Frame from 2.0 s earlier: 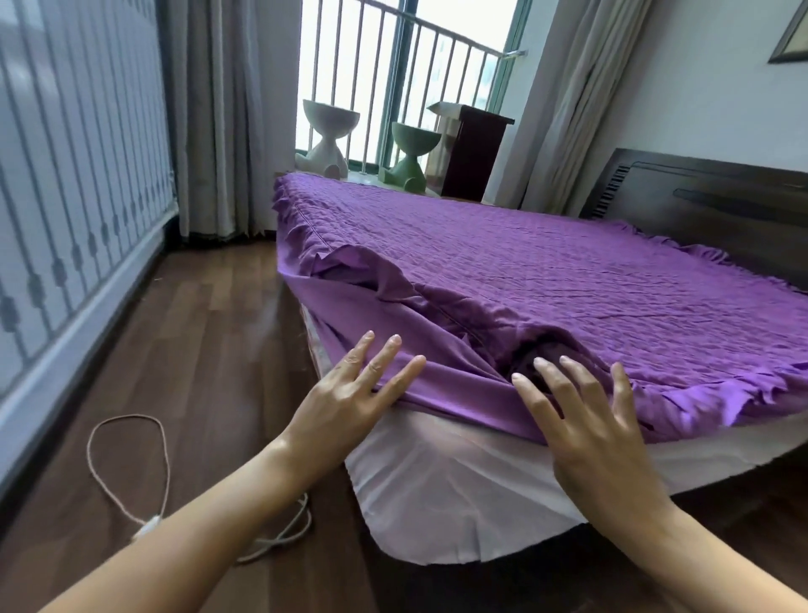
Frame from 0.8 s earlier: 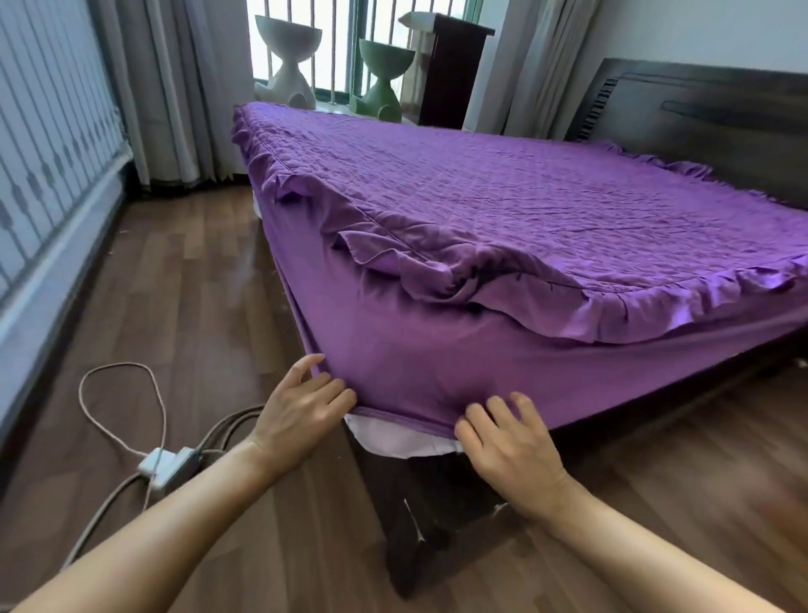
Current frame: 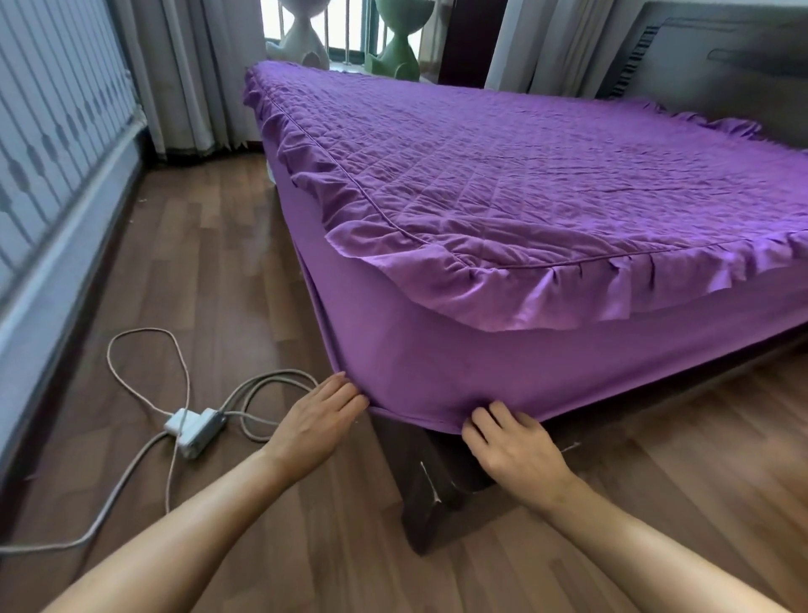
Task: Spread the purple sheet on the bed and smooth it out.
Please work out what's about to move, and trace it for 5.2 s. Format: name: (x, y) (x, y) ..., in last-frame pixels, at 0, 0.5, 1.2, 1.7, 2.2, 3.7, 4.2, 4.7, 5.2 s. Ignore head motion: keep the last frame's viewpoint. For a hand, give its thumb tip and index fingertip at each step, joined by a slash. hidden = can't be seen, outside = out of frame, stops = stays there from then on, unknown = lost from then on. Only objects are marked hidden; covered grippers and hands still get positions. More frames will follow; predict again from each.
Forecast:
purple quilted bed sheet: (499, 196) (490, 198) (519, 175) (521, 160) (546, 156) (635, 161) (690, 178) (703, 171) (647, 179)
left hand: (357, 413)/(364, 407) (364, 422)/(369, 418) (337, 268)/(345, 205) (325, 293)/(372, 247) (427, 219)/(438, 203) (622, 290)/(629, 247) (599, 296)/(617, 279) (629, 298)/(552, 255) (583, 264)/(567, 243)
right hand: (490, 428)/(477, 428) (486, 445)/(463, 429) (457, 314)/(471, 261) (468, 323)/(448, 320) (469, 245)/(465, 233) (643, 288)/(615, 267) (688, 294)/(658, 298) (649, 295)/(619, 247) (583, 253)/(567, 233)

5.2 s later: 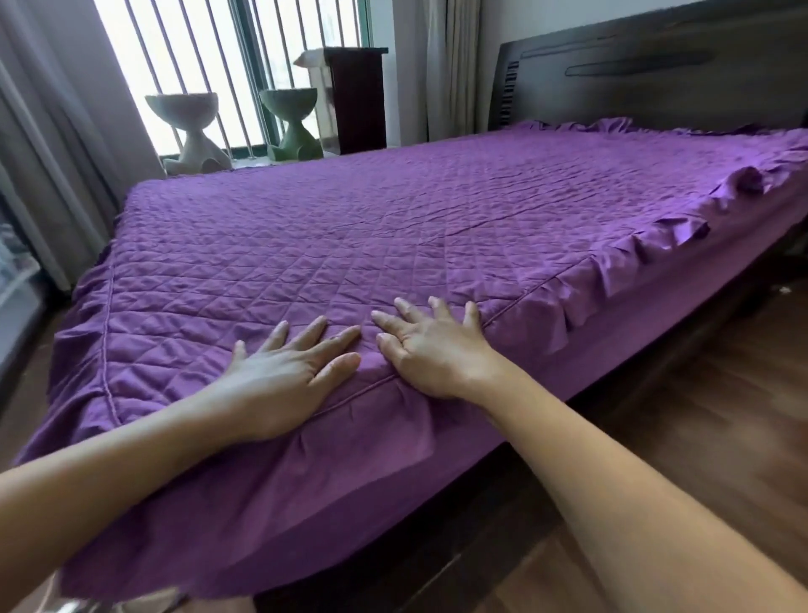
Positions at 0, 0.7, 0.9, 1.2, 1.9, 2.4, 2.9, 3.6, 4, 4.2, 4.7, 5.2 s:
purple quilted bed sheet: (417, 234) (409, 143) (401, 296) stops
left hand: (358, 354)/(361, 323) (360, 349)/(357, 327) (359, 336)/(351, 326) (417, 152)/(405, 212) outside outside outside outside outside outside outside outside
right hand: (378, 331)/(372, 307) (381, 326)/(379, 301) (384, 329)/(389, 303) (477, 149)/(484, 157) unknown

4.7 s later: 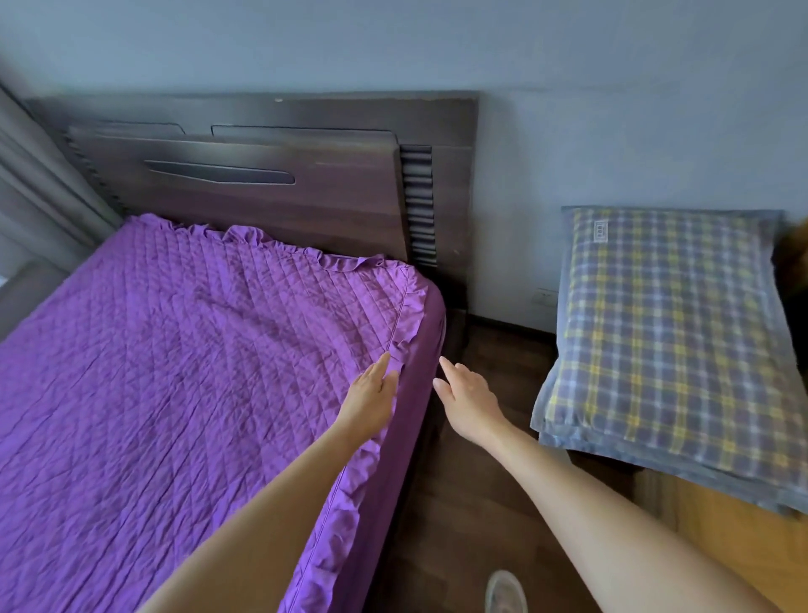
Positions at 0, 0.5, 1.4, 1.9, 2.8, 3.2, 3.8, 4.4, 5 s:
purple quilted bed sheet: (170, 411) (170, 411) (309, 309) (315, 305) (323, 306) (345, 291) (376, 267) (370, 272) (372, 291)
left hand: (393, 368)/(389, 348) (390, 317)/(396, 315) (420, 313)/(403, 304) (413, 309)/(403, 308) (414, 326)/(410, 329) (417, 310)/(419, 309) (452, 296)/(449, 301) (456, 307)/(453, 311) (459, 314)/(461, 315)
right hand: (437, 376)/(442, 355) (429, 330)/(436, 321) (412, 287)/(426, 286) (427, 293)/(430, 291) (426, 292)/(436, 293) (439, 295)/(439, 299) (446, 326)/(441, 331) (460, 335)/(457, 337) (461, 347)/(460, 338)

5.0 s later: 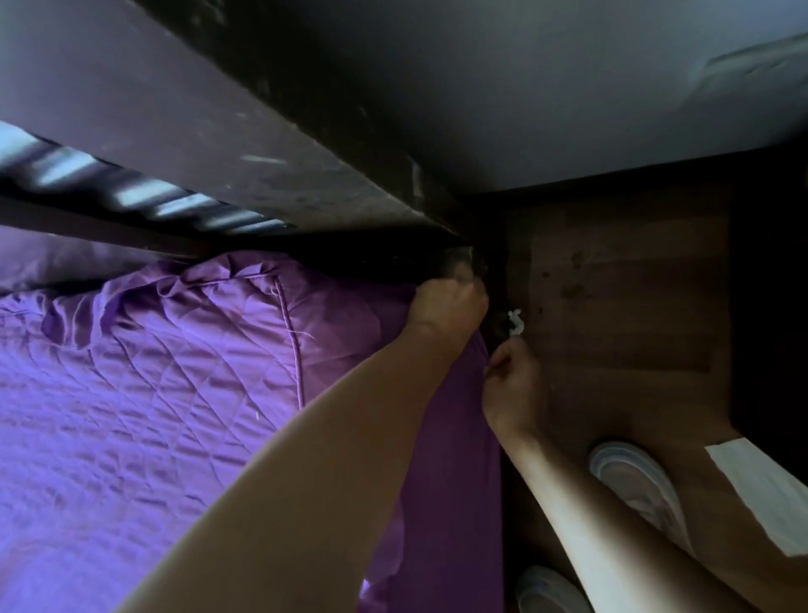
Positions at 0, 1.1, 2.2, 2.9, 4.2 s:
purple quilted bed sheet: (139, 430) (5, 574) outside outside outside
left hand: (458, 288)/(465, 275) (363, 391)/(325, 324) (114, 382)/(59, 365) (92, 322)/(72, 317) (198, 443)/(191, 382)
right hand: (498, 378)/(486, 368) (398, 350)/(388, 358) (223, 421)/(219, 347) (210, 416)/(230, 337) (274, 383)/(267, 311)

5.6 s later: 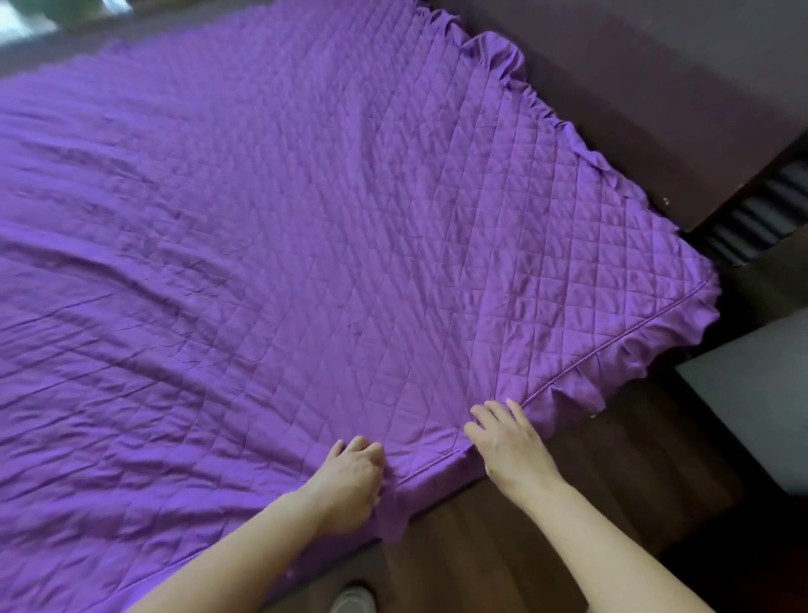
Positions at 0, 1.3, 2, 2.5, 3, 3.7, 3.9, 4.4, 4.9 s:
purple quilted bed sheet: (265, 265) (101, 327) outside outside outside outside outside outside outside
left hand: (375, 495)/(372, 491) (163, 567)/(170, 536) outside outside outside/(94, 576) outside outside outside outside
right hand: (496, 447)/(483, 454) (290, 569)/(269, 529) outside outside outside/(128, 552) outside outside outside outside

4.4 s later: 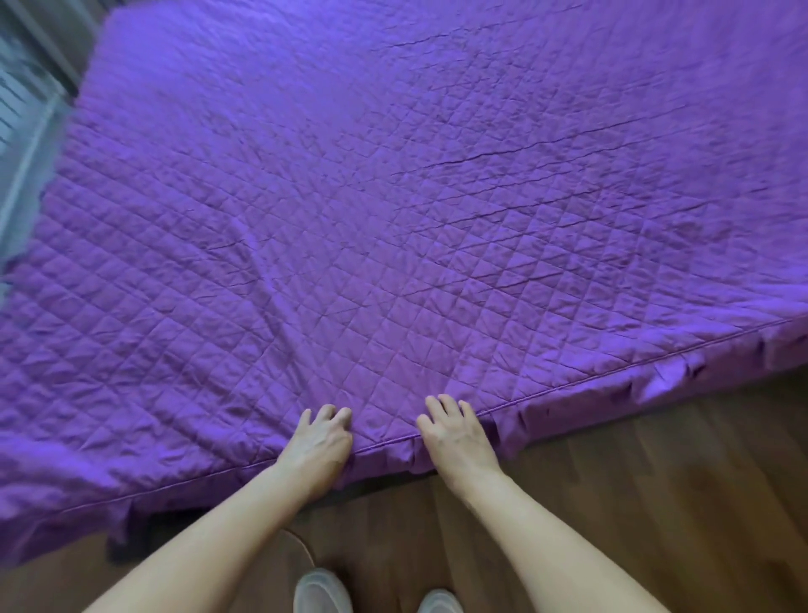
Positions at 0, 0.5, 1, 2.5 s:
purple quilted bed sheet: (442, 190) (405, 196) (254, 236) (118, 171)
left hand: (341, 452)/(341, 446) (342, 446)/(353, 407) (105, 509)/(146, 469) outside/(23, 430)
right hand: (445, 452)/(436, 449) (411, 453)/(400, 396) (230, 538)/(229, 480) (33, 484)/(86, 429)

